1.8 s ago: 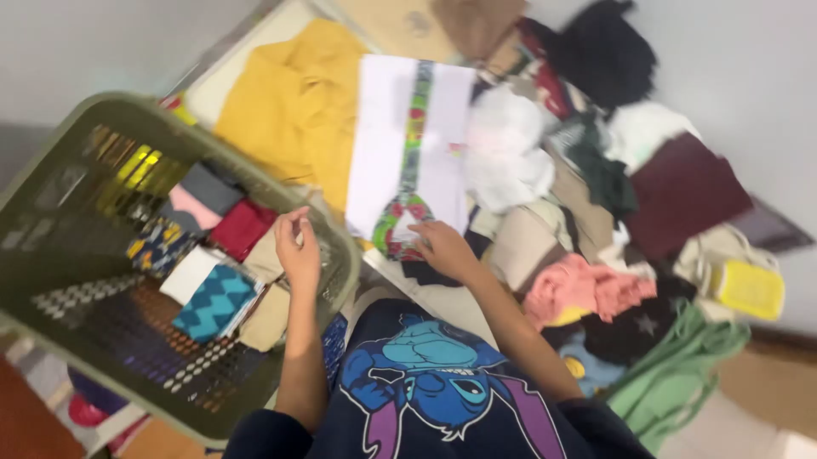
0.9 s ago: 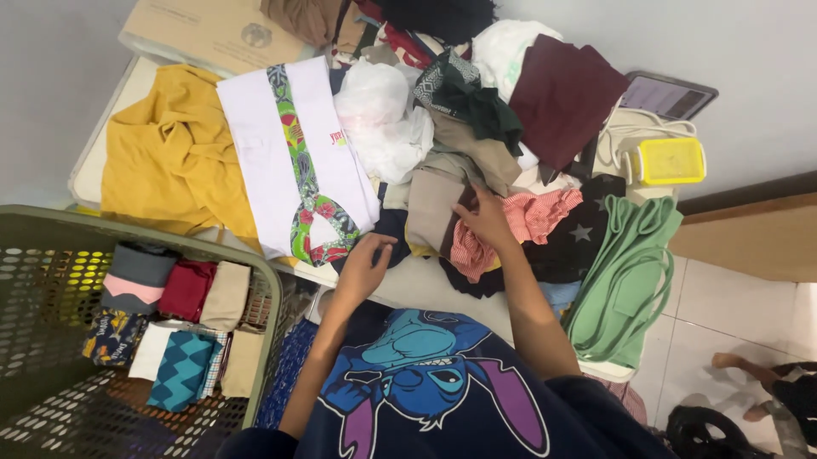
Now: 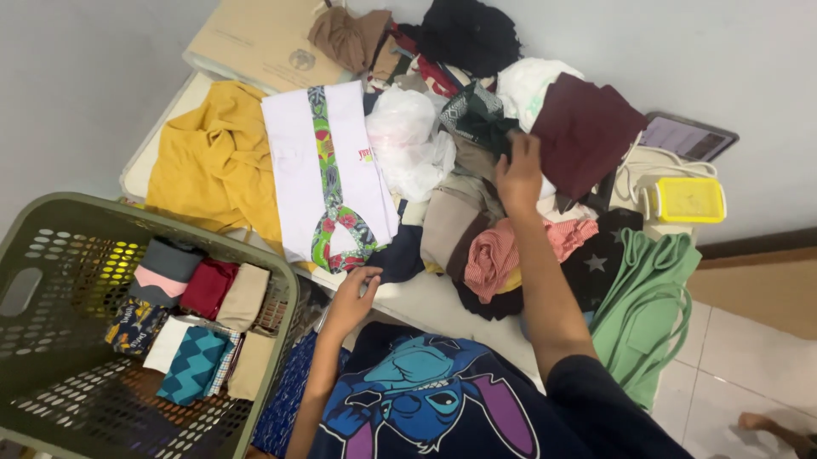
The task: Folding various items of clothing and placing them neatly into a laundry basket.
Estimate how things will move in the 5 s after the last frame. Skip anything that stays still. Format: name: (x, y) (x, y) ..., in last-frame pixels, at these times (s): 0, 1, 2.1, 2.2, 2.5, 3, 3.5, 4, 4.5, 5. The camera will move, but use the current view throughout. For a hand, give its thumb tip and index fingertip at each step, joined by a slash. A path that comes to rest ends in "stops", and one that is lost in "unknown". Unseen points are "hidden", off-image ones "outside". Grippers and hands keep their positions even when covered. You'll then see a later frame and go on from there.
dark green shirt with white pattern: (483, 121) (484, 175) (383, 221) (381, 217) (357, 204) (358, 185) (335, 169) (335, 175) (355, 176) (363, 171)
left hand: (379, 281)/(379, 270) (394, 274)/(393, 253) (330, 227)/(333, 211) (316, 218)/(318, 218) (329, 191)/(318, 221) (348, 187)/(369, 200) (292, 170)/(322, 170) (267, 168)/(288, 154) (268, 164)/(288, 148) (257, 160)/(284, 140)
right hand: (502, 155)/(506, 138) (500, 226)/(499, 212) (459, 188)/(457, 176) (463, 172)/(455, 161) (415, 172)/(436, 138) (374, 237)/(392, 194) (398, 238)/(402, 225) (470, 212)/(470, 197) (503, 208)/(506, 191) (527, 195)/(530, 187)

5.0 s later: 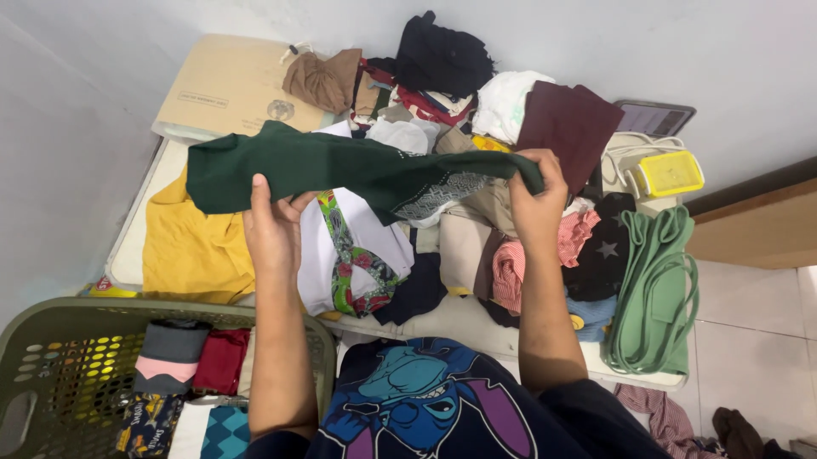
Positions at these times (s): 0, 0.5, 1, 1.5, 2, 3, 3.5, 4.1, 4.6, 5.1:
dark green shirt with white pattern: (355, 172) (379, 199) (360, 207) (337, 214) (341, 227) (340, 225) (340, 226) (331, 226) (336, 233) (356, 237)
left hand: (255, 177)/(277, 157) (443, 253)/(399, 209) (373, 233)/(359, 213) (300, 224)/(308, 225) (351, 254)/(361, 245) (371, 254)/(375, 249) (374, 261)/(370, 247) (325, 241)/(340, 225) (313, 237)/(335, 222) (349, 245)/(350, 228)
right hand: (514, 170)/(514, 161) (430, 178)/(430, 176) (372, 235)/(364, 219) (393, 232)/(391, 209) (409, 224)/(406, 211) (415, 223)/(409, 214) (422, 221)/(418, 213) (427, 224)/(421, 215) (425, 226)/(420, 220) (413, 221)/(383, 241)

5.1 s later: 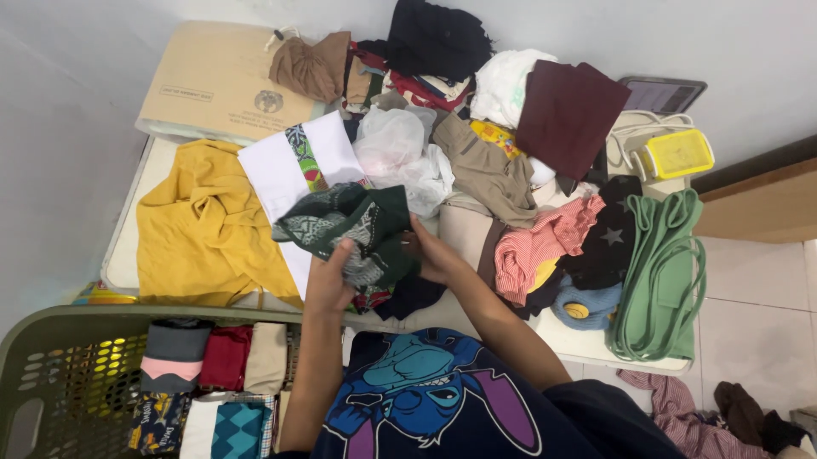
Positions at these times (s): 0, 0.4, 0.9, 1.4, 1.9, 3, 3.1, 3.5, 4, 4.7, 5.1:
dark green shirt with white pattern: (354, 232) (367, 233) (366, 206) (383, 210) (385, 210) (394, 211) (393, 216) (412, 186) (415, 87) (381, 230) (380, 223)
left hand: (346, 241)/(347, 224) (371, 277)/(367, 242) (324, 242)/(317, 215) (337, 239)/(335, 224) (339, 247)/(339, 236) (295, 253)/(306, 255) (273, 254)/(286, 255) (257, 152)/(246, 185) (227, 94)/(232, 67) (293, 219)/(278, 203) (344, 225)/(336, 215)
right hand: (411, 215)/(381, 235) (444, 188)/(410, 185) (496, 166)/(477, 166) (479, 199)/(476, 179) (483, 208)/(487, 196) (551, 190)/(549, 178) (574, 182)/(575, 174) (631, 69)/(642, 57) (682, 142)/(678, 159) (414, 224)/(409, 220) (416, 154)/(417, 134)

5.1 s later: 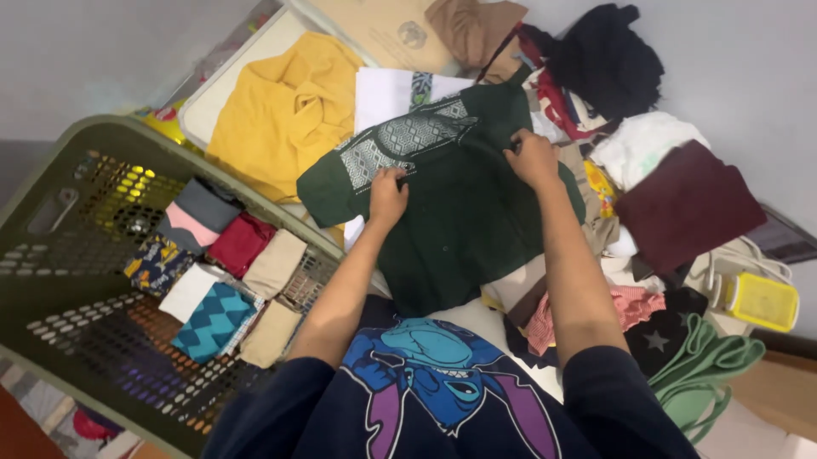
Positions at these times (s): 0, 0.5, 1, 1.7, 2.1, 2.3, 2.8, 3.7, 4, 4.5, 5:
dark green shirt with white pattern: (440, 198) (426, 199) (417, 205) (421, 206) (426, 206) (439, 206) (457, 212) (475, 216) (484, 217) (475, 214) (470, 209)
left hand: (406, 184)/(404, 172) (404, 173)/(400, 166) (404, 170)/(399, 171) (406, 171)/(402, 172) (432, 152)/(431, 148) (449, 148)/(448, 144) (482, 155)/(481, 152) (510, 171)/(506, 170) (509, 168)/(505, 171) (507, 170)/(498, 168) (475, 158)/(487, 144)
right hand: (506, 152)/(515, 134) (441, 198)/(445, 200) (401, 175)/(407, 160) (420, 165)/(423, 160) (437, 151)/(443, 150) (458, 151)/(462, 147) (495, 160)/(498, 154) (512, 178)/(519, 177) (514, 183)/(521, 183) (518, 178)/(513, 179) (493, 192)/(499, 187)

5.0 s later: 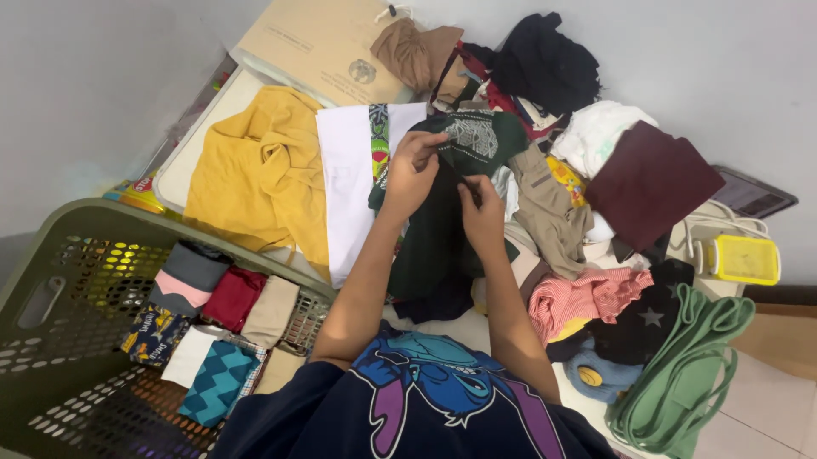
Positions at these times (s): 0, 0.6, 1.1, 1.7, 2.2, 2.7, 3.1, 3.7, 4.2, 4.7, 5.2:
left hand: (436, 155)/(444, 139) (448, 198)/(433, 184) (447, 192)/(441, 189) (451, 201)/(443, 209) (437, 188)/(437, 200) (450, 198)/(444, 201) (453, 197)/(446, 198) (451, 195)/(451, 197) (458, 197)/(455, 199) (462, 199)/(457, 195) (467, 197)/(463, 197)
right hand: (461, 185)/(466, 180) (471, 182)/(474, 177) (454, 196)/(463, 192) (462, 190)/(470, 197) (450, 206)/(456, 201) (459, 200)/(462, 197) (462, 198)/(463, 197) (457, 201)/(467, 194) (462, 198)/(473, 193) (466, 199)/(472, 189) (479, 188)/(482, 184)

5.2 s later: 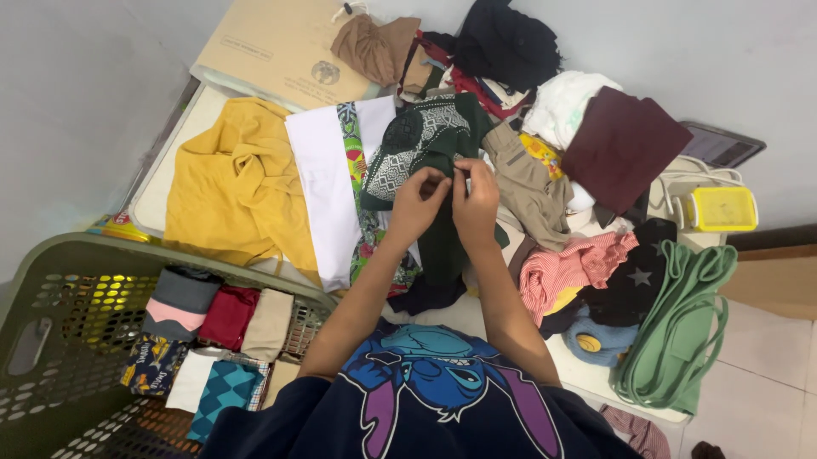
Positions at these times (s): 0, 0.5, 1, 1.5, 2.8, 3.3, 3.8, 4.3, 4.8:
left hand: (448, 180)/(445, 181) (446, 198)/(442, 188) (416, 181)/(420, 171) (406, 171)/(412, 157) (442, 187)/(423, 175) (441, 188)/(430, 180) (442, 184)/(432, 177) (437, 184)/(426, 181) (439, 184)/(422, 183)
right hand: (458, 170)/(461, 165) (447, 176)/(453, 172) (434, 198)/(434, 177) (444, 186)/(450, 181) (453, 188)/(461, 185) (451, 191)/(452, 190) (447, 193)/(451, 184) (445, 193)/(451, 182) (451, 186)/(457, 182)

